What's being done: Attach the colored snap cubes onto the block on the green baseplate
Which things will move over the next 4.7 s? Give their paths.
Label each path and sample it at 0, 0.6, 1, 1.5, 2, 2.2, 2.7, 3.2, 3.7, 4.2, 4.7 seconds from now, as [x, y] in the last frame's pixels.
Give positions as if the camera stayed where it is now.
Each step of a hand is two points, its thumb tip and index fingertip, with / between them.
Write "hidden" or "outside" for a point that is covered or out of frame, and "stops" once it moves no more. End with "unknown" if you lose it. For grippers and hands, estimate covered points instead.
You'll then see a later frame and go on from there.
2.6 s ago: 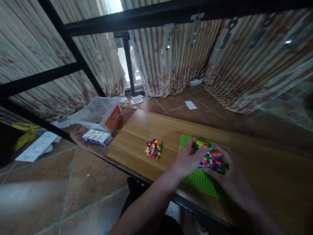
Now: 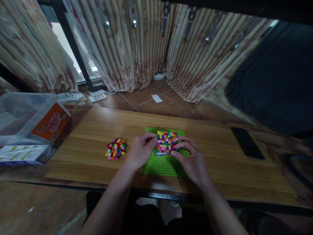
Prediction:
yellow-orange snap cube: hidden hidden hidden hidden hidden hidden [121, 154] [133, 155] [179, 145] [175, 150] [174, 151]
left hand: [158, 140]/[160, 141] [162, 142]/[160, 140] [160, 142]/[160, 140] [152, 138]/[153, 137] [120, 127]/[118, 125] [116, 127]/[114, 126] [115, 127]/[113, 126] [125, 128]/[123, 128] [146, 134]/[146, 133] [155, 139]/[157, 139] [157, 140]/[159, 141]
right hand: [172, 151]/[175, 150] [171, 151]/[177, 152] [175, 147]/[177, 149] [169, 146]/[175, 136] [155, 156]/[152, 153] [132, 160]/[129, 159] [122, 155]/[122, 157] [137, 157]/[131, 157] [181, 148]/[177, 143] [179, 153]/[173, 153] [177, 152]/[173, 153]

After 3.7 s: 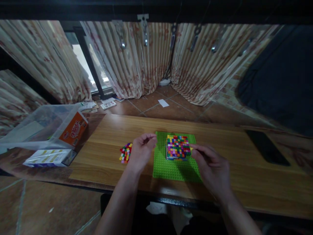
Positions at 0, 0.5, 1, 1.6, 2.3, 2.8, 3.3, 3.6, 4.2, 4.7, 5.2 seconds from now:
pile of loose colored snap cubes: [126, 153] [126, 153] [126, 153] [126, 153] [126, 153] [126, 153] [126, 153] [126, 153] [138, 158] [132, 160] [133, 160]
yellow-orange snap cube: [191, 149] [187, 154] [186, 155] [187, 155] [186, 155] [186, 155] hidden hidden hidden hidden hidden
left hand: [158, 139]/[158, 138] [167, 143]/[169, 144] [168, 144]/[171, 145] [168, 145]/[170, 146] [169, 146]/[170, 145] [169, 146]/[170, 145] [126, 138]/[128, 135] [127, 144]/[130, 142] [138, 156]/[146, 158] [113, 158]/[119, 154] [128, 161]/[132, 161]
right hand: [193, 152]/[189, 147] [191, 157]/[186, 157] [189, 156]/[185, 157] [189, 156]/[187, 155] [187, 154]/[192, 156] [188, 152]/[191, 156] [194, 151]/[196, 155] [174, 166]/[175, 171] [159, 166]/[158, 172] [150, 159]/[143, 154] [150, 160]/[147, 162]

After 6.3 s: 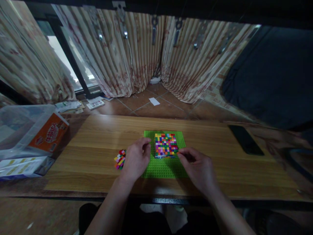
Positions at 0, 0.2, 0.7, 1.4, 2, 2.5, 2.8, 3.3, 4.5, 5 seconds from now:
yellow snap cube: hidden hidden hidden hidden hidden hidden hidden [134, 160] [134, 158] [169, 150]
left hand: [148, 146]/[152, 143] [152, 147]/[156, 145] [153, 147]/[157, 146] [153, 146]/[157, 145] [153, 146]/[158, 145] [149, 145]/[153, 141] [147, 145]/[151, 141] [120, 139]/[123, 134] [122, 139]/[126, 135] [137, 140]/[139, 137]
right hand: [179, 154]/[177, 154] [177, 155]/[174, 155] [177, 154]/[176, 155] [176, 150]/[179, 158] [175, 150]/[178, 158] [173, 145]/[178, 140] [171, 146]/[177, 140] [172, 154]/[172, 148] [134, 162]/[131, 160] [168, 154]/[166, 146]

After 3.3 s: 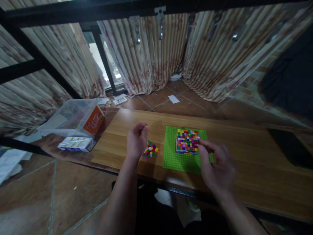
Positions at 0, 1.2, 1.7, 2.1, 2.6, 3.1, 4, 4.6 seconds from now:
yellow snap cube: [157, 149] [157, 148] [193, 145] [210, 146] [197, 147] [185, 146] [187, 145] [186, 144]
left hand: [146, 130]/[148, 126] [148, 130]/[151, 127] [161, 132]/[163, 130] [169, 133]/[171, 133] [171, 134]/[173, 133] [173, 138]/[176, 137] [185, 146]/[179, 135] [187, 146]/[179, 136]
right hand: [197, 148]/[197, 143] [158, 151]/[155, 149] [192, 147]/[190, 140] [209, 146]/[209, 145] [201, 148]/[199, 148] [187, 147]/[185, 146] [190, 145]/[190, 144] [189, 144]/[190, 143]

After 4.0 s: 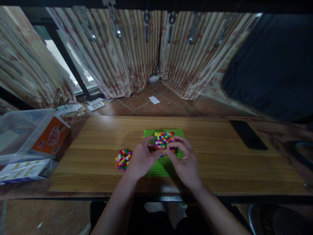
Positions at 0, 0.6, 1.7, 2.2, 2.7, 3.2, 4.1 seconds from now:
red-orange snap cube: hidden hidden [134, 160] [136, 162] [168, 153] [178, 153] [177, 151]
left hand: [163, 150]/[157, 139] [165, 151]/[157, 140] [120, 135]/[119, 133] [124, 135]/[123, 133] [141, 138]/[140, 137] [151, 141]/[152, 140] [153, 142]/[155, 141]
right hand: [168, 149]/[167, 148] [166, 148]/[167, 147] [138, 162]/[135, 159] [137, 162]/[135, 163] [170, 156]/[167, 155] [180, 153]/[177, 154] [179, 151]/[181, 152]

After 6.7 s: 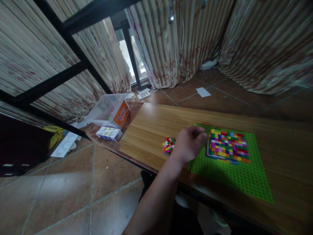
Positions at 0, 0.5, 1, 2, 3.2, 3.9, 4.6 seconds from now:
left hand: [205, 135]/[206, 134] [183, 123]/[184, 122] [169, 119]/[169, 116] [193, 133]/[195, 132] [212, 149]/[216, 142] [212, 148]/[218, 142] [210, 151]/[213, 141]

